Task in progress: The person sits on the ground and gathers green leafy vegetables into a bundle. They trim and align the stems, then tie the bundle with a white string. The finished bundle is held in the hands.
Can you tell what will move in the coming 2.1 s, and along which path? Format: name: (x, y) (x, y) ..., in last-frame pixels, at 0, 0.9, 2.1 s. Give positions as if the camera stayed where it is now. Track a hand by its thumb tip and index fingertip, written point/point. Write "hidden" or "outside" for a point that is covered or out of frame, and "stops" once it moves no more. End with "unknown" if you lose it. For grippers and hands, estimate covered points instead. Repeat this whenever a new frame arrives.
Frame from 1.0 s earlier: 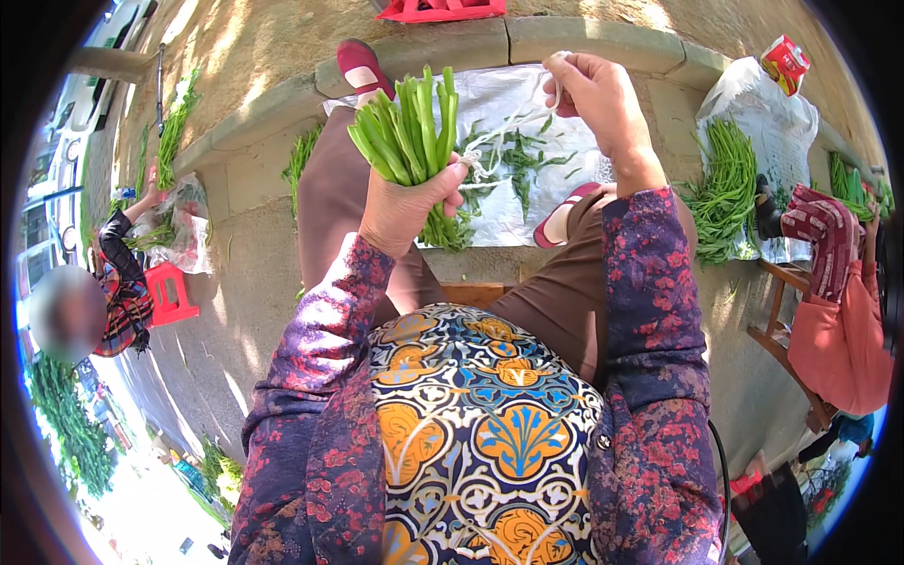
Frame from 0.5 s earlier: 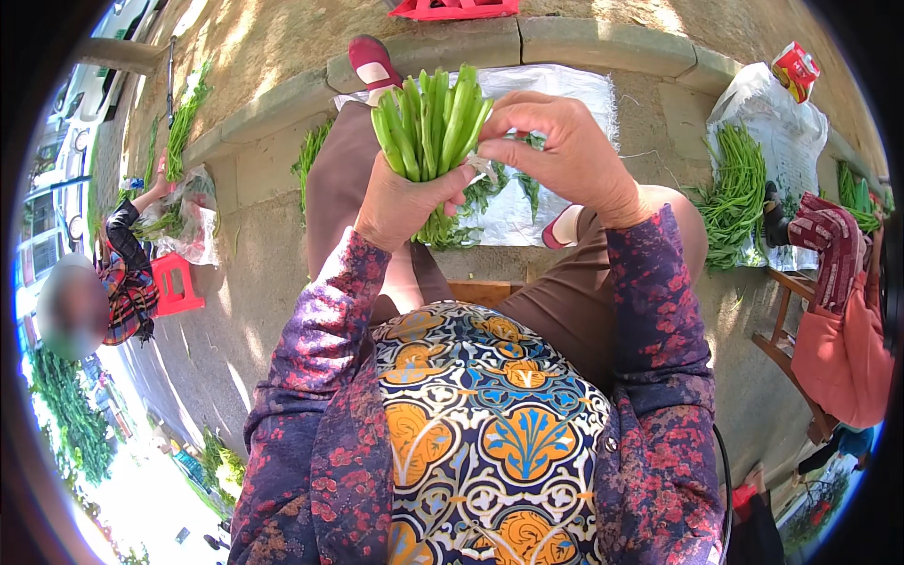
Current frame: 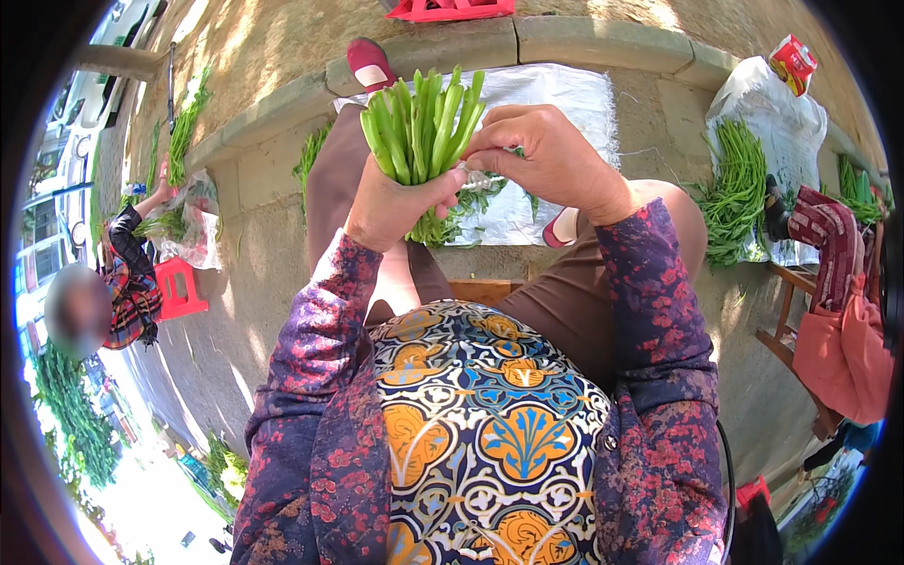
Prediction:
left hand: (461, 174)/(459, 159) (458, 189)/(455, 169) (445, 191)/(439, 167)
right hand: (480, 160)/(471, 151) (477, 166)/(479, 157) (461, 158)/(460, 171)

